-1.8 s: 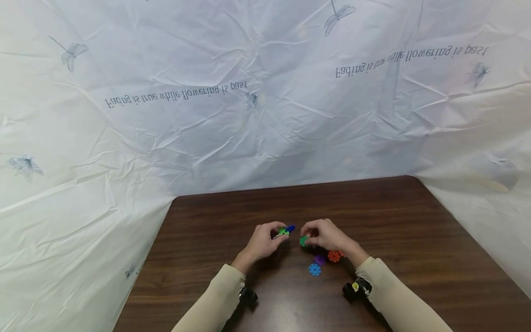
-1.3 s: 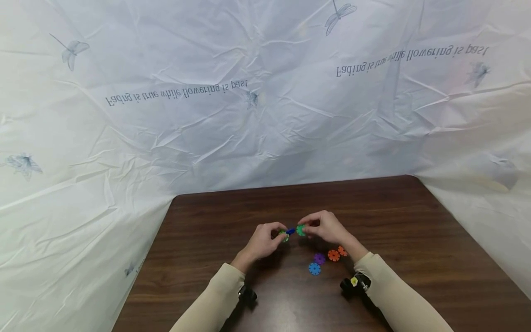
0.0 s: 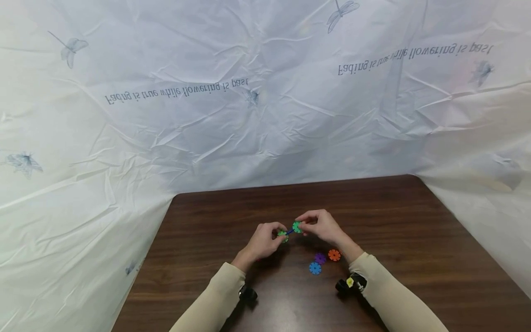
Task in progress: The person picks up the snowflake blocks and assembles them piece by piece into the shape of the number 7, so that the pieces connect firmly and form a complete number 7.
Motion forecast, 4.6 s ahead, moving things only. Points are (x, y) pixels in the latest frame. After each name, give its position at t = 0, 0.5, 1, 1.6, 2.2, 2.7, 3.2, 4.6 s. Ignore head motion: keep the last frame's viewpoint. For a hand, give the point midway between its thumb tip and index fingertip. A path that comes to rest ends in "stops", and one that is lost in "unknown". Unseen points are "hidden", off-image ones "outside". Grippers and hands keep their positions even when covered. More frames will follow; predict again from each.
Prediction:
right hand: (300, 226) (299, 226) (298, 226) (297, 228) (299, 226) (301, 224) (306, 227) (314, 252)

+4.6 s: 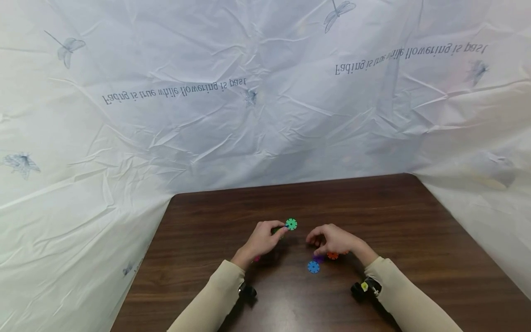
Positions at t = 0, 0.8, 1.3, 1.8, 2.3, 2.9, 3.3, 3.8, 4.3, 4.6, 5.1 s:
purple snowflake block: (319, 258) (317, 257) (314, 252) (309, 239) (305, 227) (304, 223) (301, 223) stops
right hand: (313, 251) (319, 261) (316, 254) (311, 239) (307, 227) (306, 224) (305, 223) (303, 224) (301, 227) stops

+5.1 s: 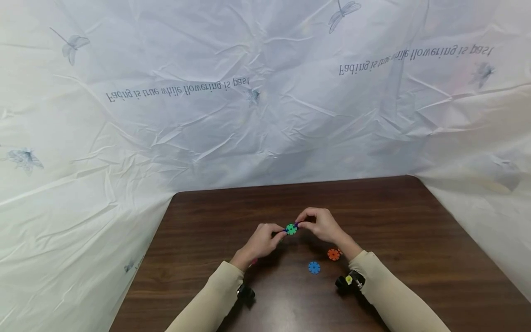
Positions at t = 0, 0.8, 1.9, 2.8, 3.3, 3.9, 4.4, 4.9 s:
multicolored snowflake block chain: (282, 231) (281, 230) (280, 230) (278, 230) (274, 243) (274, 245) stops
green snowflake block: (291, 229) (290, 227) (290, 226) (288, 223) (284, 223) stops
purple snowflake block: (298, 224) (300, 223) (298, 221) (296, 219) (289, 217) (286, 214) stops
left hand: (289, 235) (289, 233) (289, 228) stops
right hand: (299, 225) (305, 222) (319, 218) (311, 246) (310, 259) (312, 268) (314, 270) (313, 260)

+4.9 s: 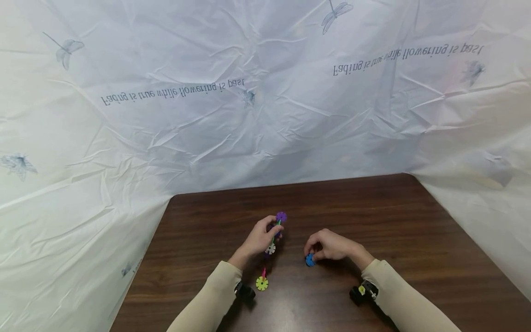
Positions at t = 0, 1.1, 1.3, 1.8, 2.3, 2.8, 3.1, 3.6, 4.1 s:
multicolored snowflake block chain: (271, 249) (275, 253) (276, 254) (276, 255) (279, 257) stops
light blue snowflake block: (309, 260) (297, 230) (296, 226) (293, 222) stops
right hand: (311, 260) (301, 230) (300, 228) (297, 225) stops

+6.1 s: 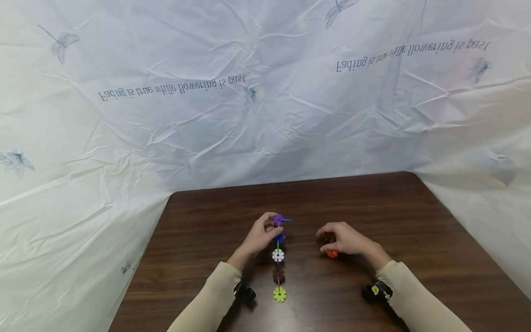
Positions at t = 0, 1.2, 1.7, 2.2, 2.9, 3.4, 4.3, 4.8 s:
orange snowflake block: (332, 253) (333, 253) (332, 253) (325, 246) (315, 236) (310, 233) (303, 226) (301, 224)
right hand: (321, 246) (332, 257) (332, 257) (324, 249) (313, 240) (308, 235) (301, 229) (299, 227)

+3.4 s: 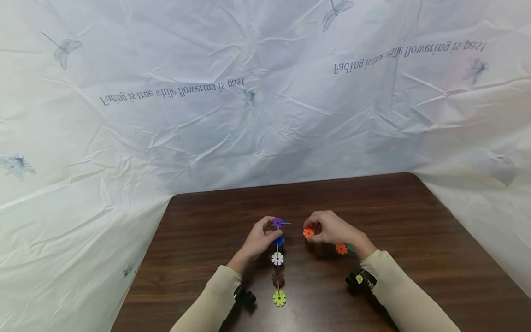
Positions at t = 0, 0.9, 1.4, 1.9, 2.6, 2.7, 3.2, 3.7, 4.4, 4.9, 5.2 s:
orange snowflake block: (309, 233) (302, 226) (299, 225) stops
right hand: (307, 236) (301, 230) (299, 229) (297, 229) (297, 230) (296, 231) (298, 230) (299, 229) (313, 228) (321, 237) (323, 242)

